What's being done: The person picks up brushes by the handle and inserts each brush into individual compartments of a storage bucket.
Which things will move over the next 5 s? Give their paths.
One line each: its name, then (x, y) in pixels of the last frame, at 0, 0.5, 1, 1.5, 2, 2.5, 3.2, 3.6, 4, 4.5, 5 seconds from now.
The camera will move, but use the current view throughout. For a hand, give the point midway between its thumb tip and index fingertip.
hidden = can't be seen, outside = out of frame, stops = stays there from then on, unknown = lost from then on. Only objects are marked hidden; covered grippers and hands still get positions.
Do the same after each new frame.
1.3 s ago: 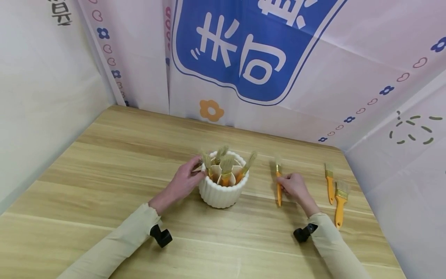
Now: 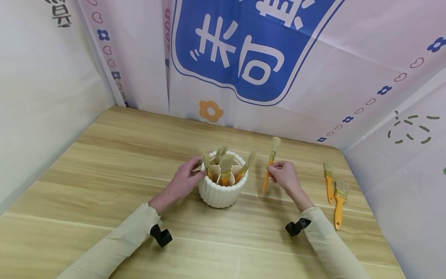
narrow orange-handled paintbrush: (270, 166) (268, 155) (267, 143) (266, 137) (251, 143) (242, 154) (237, 175) stops
right hand: (262, 169) (258, 159) (257, 147) (256, 140) (243, 148) (240, 160) (266, 169) (273, 172) (275, 174) (278, 176) (281, 176)

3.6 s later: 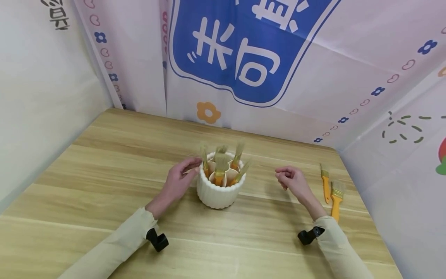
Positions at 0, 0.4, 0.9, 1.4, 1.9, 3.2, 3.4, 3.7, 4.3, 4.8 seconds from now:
left hand: (195, 164) (201, 168) stops
right hand: (270, 172) (272, 174) (275, 176) (278, 176) (292, 178) (326, 200) (328, 202) (330, 203) (332, 206) (334, 206)

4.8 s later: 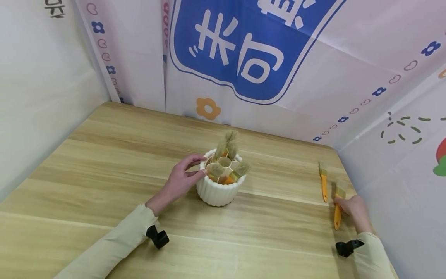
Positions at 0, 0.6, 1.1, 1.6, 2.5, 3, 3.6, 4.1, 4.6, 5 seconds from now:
wide orange-handled paintbrush: (339, 205) (328, 193) (318, 186) (308, 181) (294, 169) (289, 167) (284, 162) (282, 155) (281, 147) (271, 144)
right hand: (332, 204) (320, 195) (309, 188) (299, 182) (283, 171) (277, 169) (272, 165) (270, 158) (267, 151) (257, 146)

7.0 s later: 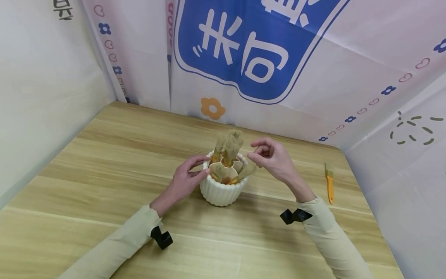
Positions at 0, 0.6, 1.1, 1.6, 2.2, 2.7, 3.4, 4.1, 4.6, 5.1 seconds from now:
right hand: (244, 151) (264, 160) (275, 164) (283, 168) (289, 171) (297, 172) (310, 174) (318, 177) (323, 182) (324, 185)

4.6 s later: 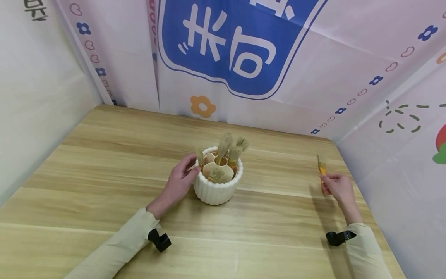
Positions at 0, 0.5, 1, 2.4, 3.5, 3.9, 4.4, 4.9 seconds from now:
narrow orange-handled paintbrush: (323, 173) (323, 173) (324, 173) (332, 167) (301, 166) (292, 167) (287, 168) (278, 167)
right hand: (316, 175) (317, 178) (315, 177) (322, 174) (295, 169) (287, 169) (279, 168) (268, 167)

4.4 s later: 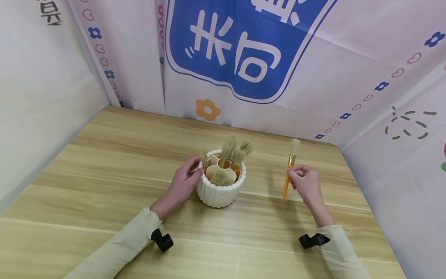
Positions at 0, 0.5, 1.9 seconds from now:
narrow orange-handled paintbrush: (290, 168) (279, 167) (256, 160)
right hand: (282, 172) (272, 171) (249, 164)

